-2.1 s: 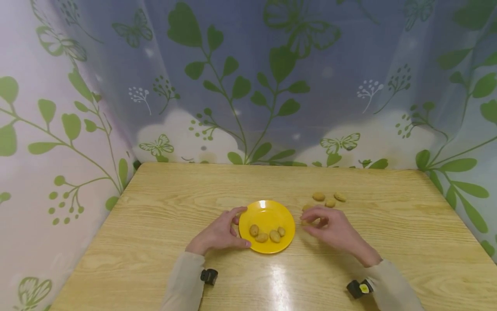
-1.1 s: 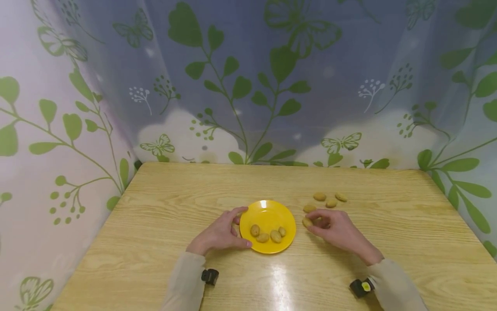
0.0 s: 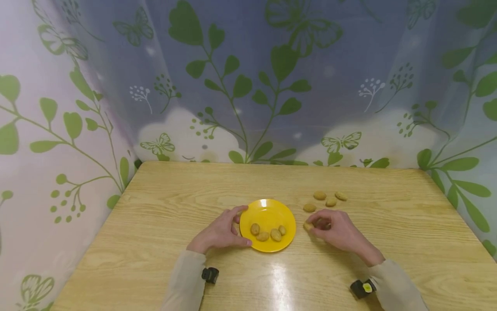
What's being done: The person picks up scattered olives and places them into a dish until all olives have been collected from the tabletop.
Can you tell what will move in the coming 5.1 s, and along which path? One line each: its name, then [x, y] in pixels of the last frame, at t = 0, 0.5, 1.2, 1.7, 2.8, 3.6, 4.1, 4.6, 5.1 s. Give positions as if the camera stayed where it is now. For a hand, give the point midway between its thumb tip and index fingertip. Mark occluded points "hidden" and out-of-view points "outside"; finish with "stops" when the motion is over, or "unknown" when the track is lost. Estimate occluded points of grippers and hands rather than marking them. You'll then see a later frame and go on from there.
green olive: [308, 226] [305, 223] [294, 219] [285, 219] [268, 222] [265, 228] stops
right hand: [306, 223] [303, 221] [293, 217] [284, 217] [267, 221] [266, 223] [271, 219] [281, 217] [290, 215]

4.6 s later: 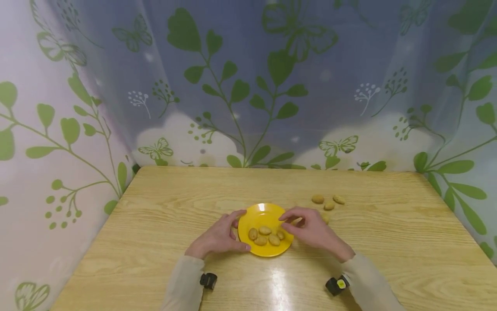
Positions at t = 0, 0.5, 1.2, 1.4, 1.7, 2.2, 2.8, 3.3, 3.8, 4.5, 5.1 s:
green olive: [325, 219] [325, 219] [325, 219] [325, 219] [325, 219] [325, 219] [324, 220] [324, 220] [324, 220] [323, 221] [315, 223]
right hand: [280, 220] [288, 218] [304, 217] [309, 217] [315, 215] [320, 213] [320, 213] [319, 215] [320, 216] [320, 218] [311, 221]

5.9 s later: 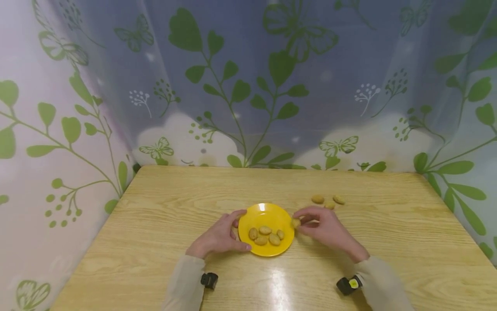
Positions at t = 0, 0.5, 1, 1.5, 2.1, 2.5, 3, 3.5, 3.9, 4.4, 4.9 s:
green olive: [296, 223] [285, 221] [277, 220] [267, 219] [258, 220] stops
right hand: [294, 220] [283, 219] [276, 219] [265, 218] [256, 218] [254, 219] [256, 219] [264, 216] [273, 213] [287, 209] [305, 204]

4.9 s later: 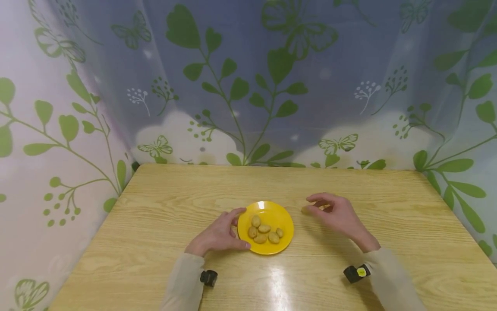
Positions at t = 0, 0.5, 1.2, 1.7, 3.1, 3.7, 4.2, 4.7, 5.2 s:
slim green olive: [338, 198] [338, 198] [338, 198] [337, 196] [337, 198] [337, 200] [333, 202] [327, 205] [317, 212]
right hand: [305, 202] [321, 196] [329, 194] [331, 193] [333, 195] [333, 196] [329, 199] [322, 204] [312, 209]

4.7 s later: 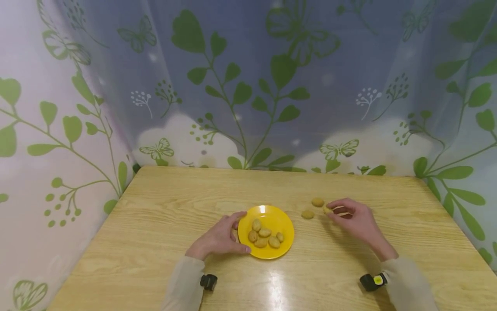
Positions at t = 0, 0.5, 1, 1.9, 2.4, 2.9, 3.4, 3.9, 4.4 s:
slim green olive: [328, 210] [318, 216] [306, 220] [291, 222] [281, 223] [276, 225] stops
right hand: [323, 208] [313, 214] [302, 217] [288, 220] [279, 221] [274, 223] [273, 226] [276, 223] [286, 217]

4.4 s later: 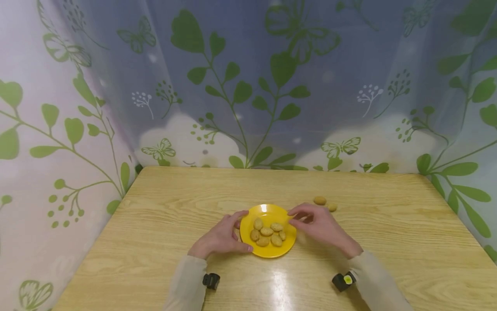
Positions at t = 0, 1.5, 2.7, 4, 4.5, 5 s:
green olive: hidden [308, 212] [308, 213] [292, 216] [283, 216] [275, 217]
right hand: [287, 216] [307, 210] [306, 211] [290, 214] [281, 215] [273, 215]

